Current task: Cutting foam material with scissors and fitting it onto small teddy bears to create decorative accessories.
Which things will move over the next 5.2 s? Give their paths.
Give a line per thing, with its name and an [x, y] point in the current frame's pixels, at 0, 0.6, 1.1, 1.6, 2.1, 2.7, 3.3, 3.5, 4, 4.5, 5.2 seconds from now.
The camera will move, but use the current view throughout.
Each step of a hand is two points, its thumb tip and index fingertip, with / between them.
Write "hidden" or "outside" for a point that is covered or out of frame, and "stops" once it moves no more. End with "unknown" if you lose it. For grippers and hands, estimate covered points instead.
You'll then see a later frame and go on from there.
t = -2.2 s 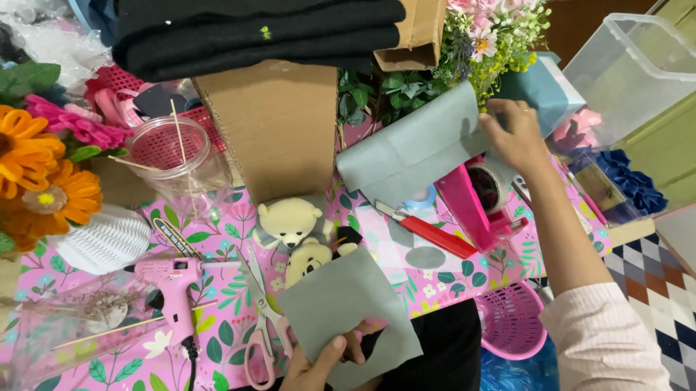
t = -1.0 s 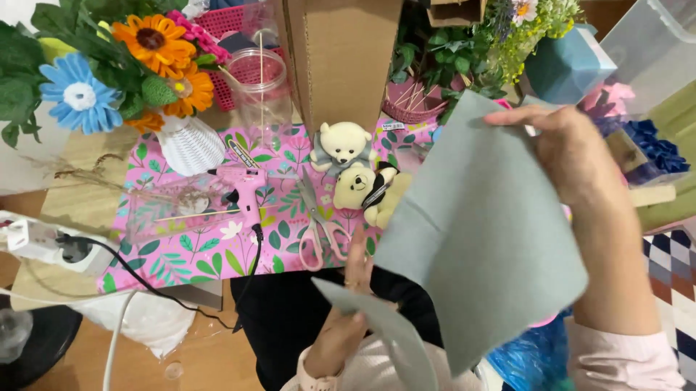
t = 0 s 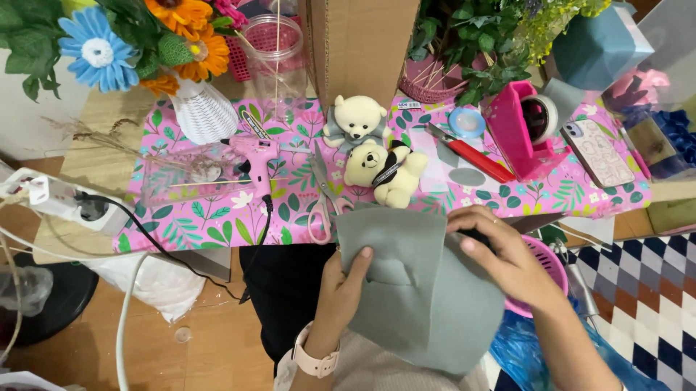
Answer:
small grey foam piece with oval hole: [394, 280] [433, 277] [400, 278] [394, 280] [393, 280] [387, 281] [405, 258] [404, 256] [404, 259] [404, 264] [443, 271]
large grey foam sheet: [462, 310] [377, 289] [370, 319] [355, 332] [385, 290] [420, 241] [409, 230] [408, 228] [398, 229] [393, 233] [443, 260]
left hand: [369, 249]/[380, 241] [372, 252]/[393, 236] [382, 266]/[389, 236] [371, 263]/[389, 247] [383, 263]/[388, 245] [366, 267]/[382, 268] [352, 252]/[363, 249] [350, 251]/[359, 251] [352, 253]/[363, 248] [355, 254]/[366, 252] [390, 279]/[395, 264]
right hand: [461, 245]/[440, 234] [471, 254]/[458, 263] [427, 241]/[436, 257] [418, 242]/[423, 257] [414, 238]/[416, 254] [437, 259]/[452, 264] [446, 260]/[454, 256] [447, 255]/[453, 254] [451, 255]/[430, 224] [452, 255]/[433, 239] [490, 209]/[468, 206]

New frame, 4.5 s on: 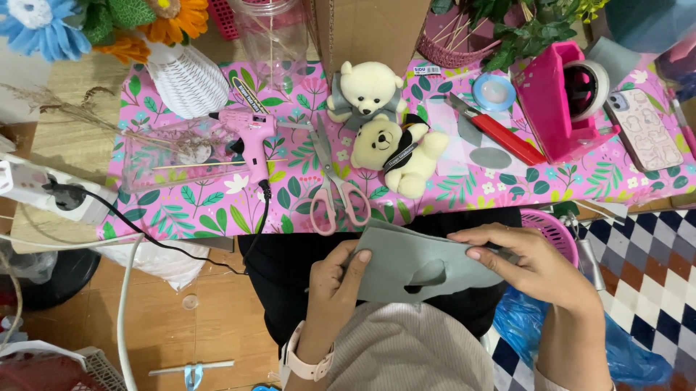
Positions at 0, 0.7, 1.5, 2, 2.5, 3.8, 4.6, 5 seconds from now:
small grey foam piece with oval hole: [419, 264] [465, 278] [347, 204] [329, 209] [225, 138] [358, 170] [391, 224] [491, 251]
large grey foam sheet: [408, 228] [466, 265] [382, 149] [372, 151] [361, 100] [384, 90] [422, 160] [520, 184]
pink-handled scissors: [331, 179] [331, 179] [331, 179] [331, 179] [331, 179] [479, 287] [536, 369] outside
left hand: [365, 254]/[376, 249] [404, 284]/[409, 264] [338, 234]/[344, 212] [326, 229]/[332, 211] [205, 155]/[201, 119] [338, 177]/[339, 148] [390, 246]/[383, 223] [488, 279]/[475, 240]
right hand: [474, 255]/[453, 235] [527, 210]/[499, 203] [507, 85]/[475, 71] [492, 141]/[501, 112] [444, 203]/[436, 202] [490, 313]/[460, 284] [538, 387]/[488, 370] outside

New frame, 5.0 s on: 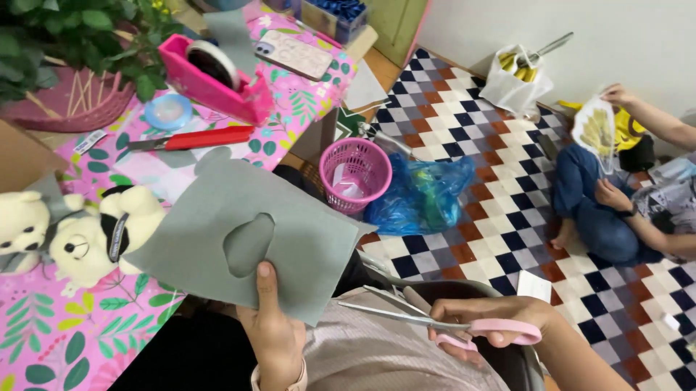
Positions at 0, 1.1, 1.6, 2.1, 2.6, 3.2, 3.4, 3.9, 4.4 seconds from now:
small grey foam piece with oval hole: [256, 241] [1, 274] [125, 299] [155, 305] [160, 303] stops
large grey foam sheet: [217, 179] [78, 194] [106, 227] [140, 239] stops
pink-handled scissors: [440, 324] outside [152, 375] [175, 340] [192, 333] [187, 336] [184, 341] [218, 324] [197, 335]
left hand: [262, 268]/[247, 241] outside [125, 332]/[136, 305] [156, 332]/[167, 306] [174, 325]/[176, 302] [187, 323]/[180, 303] stops
right hand: [495, 336]/[432, 338] [383, 344]/[340, 345] [275, 300]/[247, 320] [286, 294]/[261, 305] [285, 295]/[270, 304] [283, 292]/[270, 304] [281, 295]/[268, 306] [292, 290]/[282, 299] [286, 291]/[275, 302]

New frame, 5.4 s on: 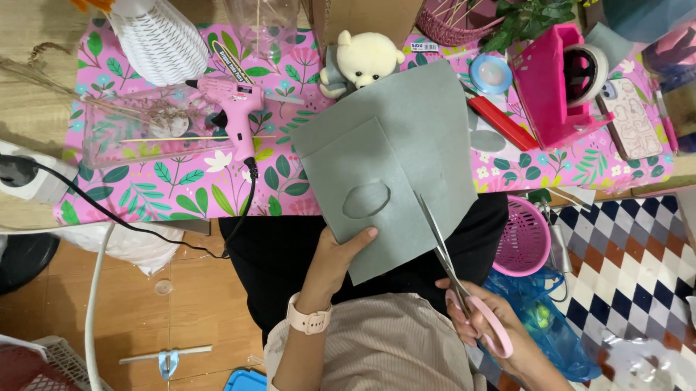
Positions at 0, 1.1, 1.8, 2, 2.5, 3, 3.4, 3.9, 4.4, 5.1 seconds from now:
small grey foam piece with oval hole: [369, 199] [373, 204] [372, 208] [372, 207] [373, 207] [374, 211] [375, 211] [375, 210] [380, 215] [376, 216]
pink-handled scissors: [455, 280] [452, 276] [451, 275] [449, 270] [447, 272] [445, 267] [445, 265] stops
left hand: [374, 229]/[370, 205] [377, 235]/[374, 211] [377, 239]/[374, 215] [377, 238]/[374, 215] [378, 238]/[376, 215] [379, 242]/[377, 218] [380, 243]/[378, 221] [377, 241]/[376, 220] [380, 246]/[378, 222] [379, 247]/[378, 226]
right hand: [468, 304]/[436, 284] [463, 298]/[428, 277] [459, 299]/[429, 275] [456, 293]/[427, 274] [454, 301]/[432, 278] [458, 285]/[431, 279] [455, 288]/[433, 284] [452, 290]/[425, 273] [456, 289]/[433, 282] [447, 287]/[425, 275]

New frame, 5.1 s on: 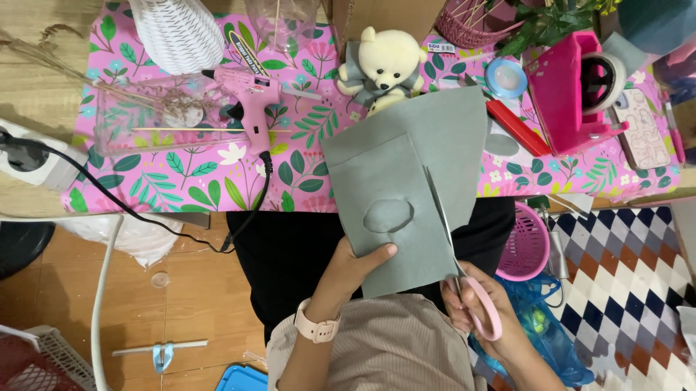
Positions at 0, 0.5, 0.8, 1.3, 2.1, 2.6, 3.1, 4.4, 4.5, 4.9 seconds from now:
small grey foam piece with oval hole: [391, 214] [399, 221] [398, 222] [401, 226] [408, 231] [405, 233] [410, 237] [530, 297] stops
large grey foam sheet: [430, 152] [433, 152] [432, 149] [440, 149] [446, 150] [450, 155] [455, 161] [581, 228] stops
pink-handled scissors: [456, 263] [460, 255] [456, 254] [456, 249] [460, 237] [457, 239] [458, 234] [622, 341] [621, 340] [615, 329]
left hand: [395, 246]/[392, 224] [400, 253]/[398, 229] [399, 254]/[397, 231] [403, 257]/[402, 237] [408, 264]/[407, 245] [407, 265]/[404, 242] [410, 271]/[409, 246] [522, 330]/[524, 306] stops
right hand: [463, 287]/[438, 275] [468, 280]/[440, 267] [464, 280]/[437, 266] [466, 275]/[442, 269] [466, 259]/[437, 252] [461, 261]/[437, 253] [461, 256]/[439, 243] [634, 349]/[578, 328] [633, 350]/[577, 326] [623, 349]/[574, 327]

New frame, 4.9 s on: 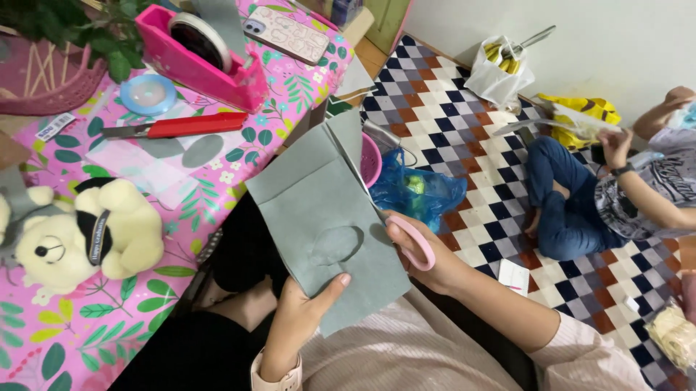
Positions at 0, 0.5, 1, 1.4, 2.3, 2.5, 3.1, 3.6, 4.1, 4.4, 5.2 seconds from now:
small grey foam piece with oval hole: [333, 243] [269, 241] [188, 303] [192, 307] [206, 308] [209, 306] [207, 310] [218, 312] [216, 313] [205, 340] [197, 365]
large grey foam sheet: [302, 161] [257, 142] [176, 197] [175, 205] [157, 215] [160, 214] [155, 216] [170, 217] [165, 219] [167, 245] [196, 262]
pink-handled scissors: [381, 212] [316, 201] [222, 257] [222, 270] [234, 252] [235, 252] [238, 256] [231, 255] [237, 250] [238, 265] [275, 257]
left hand: [346, 275]/[340, 249] [272, 277]/[244, 233] [199, 335]/[182, 298] [167, 336]/[170, 303] [164, 326]/[175, 299] [168, 324]/[180, 297] [164, 327]/[171, 297] [177, 326]/[187, 300] [171, 327]/[179, 298] [161, 349]/[177, 328] [152, 366]/[172, 336]
right hand: [389, 226]/[369, 233] [331, 220]/[342, 236] [235, 271]/[249, 281] [229, 284]/[247, 294] [250, 274]/[242, 273] [246, 272]/[221, 262] [251, 278]/[234, 268] [247, 272]/[214, 263] [253, 272]/[249, 271] [266, 272]/[239, 281] [302, 265]/[280, 264]

